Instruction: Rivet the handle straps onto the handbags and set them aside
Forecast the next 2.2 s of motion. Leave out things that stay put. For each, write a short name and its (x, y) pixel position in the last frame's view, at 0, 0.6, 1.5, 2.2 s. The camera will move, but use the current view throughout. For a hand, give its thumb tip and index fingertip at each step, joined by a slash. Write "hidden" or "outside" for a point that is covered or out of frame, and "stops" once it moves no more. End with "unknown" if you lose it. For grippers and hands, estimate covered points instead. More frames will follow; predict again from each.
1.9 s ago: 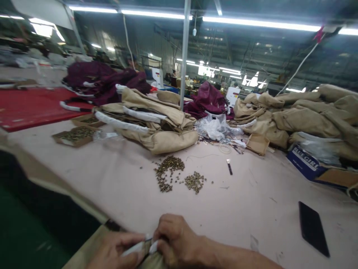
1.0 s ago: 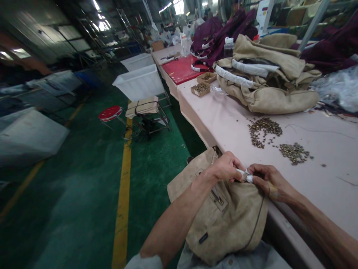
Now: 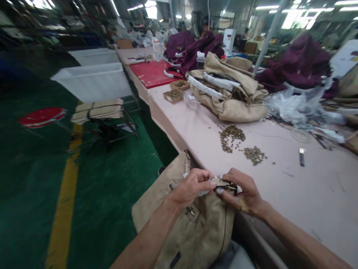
tan handbag with strap: (187, 220) (183, 207) (182, 216) (181, 217)
left hand: (219, 183)/(218, 187) (231, 184)/(228, 184) (236, 194)/(235, 192) (237, 198)/(237, 193)
right hand: (226, 192)/(223, 182) (276, 161)/(275, 162) (244, 191)/(241, 191) (241, 193)/(243, 191)

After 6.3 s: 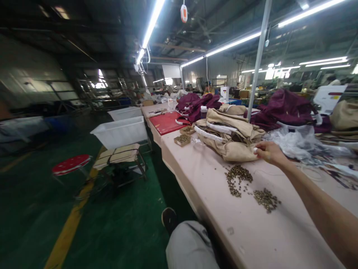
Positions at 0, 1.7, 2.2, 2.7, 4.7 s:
tan handbag with strap: (235, 125) hidden outside outside outside

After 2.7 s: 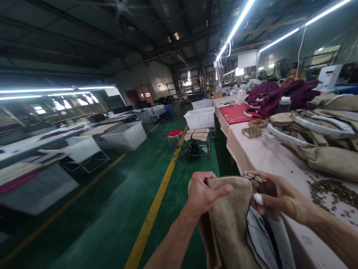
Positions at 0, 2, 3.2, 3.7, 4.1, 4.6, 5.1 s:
tan handbag with strap: (241, 228) (270, 216) (257, 220) (254, 228) (253, 232) (254, 233) (256, 227)
right hand: (262, 199)/(246, 175) outside (346, 210)/(335, 208) (351, 213)/(349, 216) (341, 219)/(332, 211) (329, 226)/(319, 221) (328, 222)/(326, 225)

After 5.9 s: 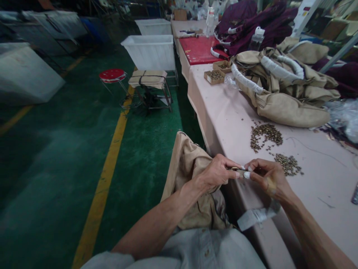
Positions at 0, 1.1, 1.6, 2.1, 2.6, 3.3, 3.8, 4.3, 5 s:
tan handbag with strap: (191, 188) (157, 249) hidden (222, 244) (257, 178) (196, 170) (194, 173) (194, 177) (196, 177)
left hand: (243, 178)/(244, 171) (62, 126)/(53, 106) unknown
right hand: (248, 174)/(251, 173) (234, 209)/(235, 188) unknown

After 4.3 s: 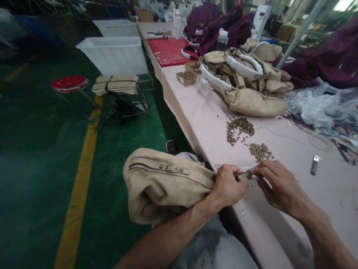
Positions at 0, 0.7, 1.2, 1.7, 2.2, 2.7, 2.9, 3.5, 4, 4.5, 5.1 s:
tan handbag with strap: (171, 185) (173, 186) (170, 186) (165, 185) (166, 182) (164, 183) (166, 181) (170, 181) (170, 184) (159, 187) (103, 257)
left hand: (247, 181)/(247, 183) (249, 185)/(249, 187) (251, 189)/(253, 186) (246, 194)/(253, 179) (241, 192)/(247, 177) (228, 191)/(233, 187) (226, 192)/(227, 192) (227, 192)/(228, 195) (228, 195)/(228, 199) (219, 199)/(224, 197) unknown
right hand: (259, 180)/(254, 177) (258, 183)/(252, 182) (257, 184)/(255, 182) (259, 190)/(253, 190) (251, 191)/(249, 190) (247, 190)/(246, 191) (246, 190)/(244, 189) (252, 153)/(246, 144) (229, 165)/(235, 148) (267, 177)/(265, 158) (222, 192)/(229, 173)

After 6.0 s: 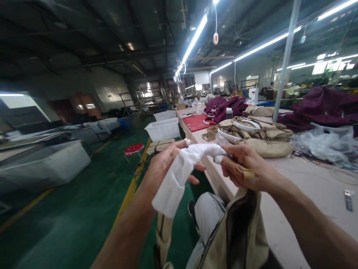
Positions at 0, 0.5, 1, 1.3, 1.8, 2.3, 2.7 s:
tan handbag with strap: (235, 235) (228, 240) (229, 227) (236, 216) (236, 214) (230, 217) (226, 226)
left hand: (186, 152)/(192, 146) (203, 183)/(211, 184) (234, 187)/(234, 191) (241, 188)/(239, 195) (243, 191)/(242, 200) (240, 193)/(240, 200) (241, 193)/(241, 201)
right hand: (217, 167)/(223, 171) (234, 199)/(232, 195) (245, 192)/(241, 192) (249, 193)/(245, 190) (277, 183)/(276, 181) (256, 180)/(255, 182) (259, 184)/(261, 186)

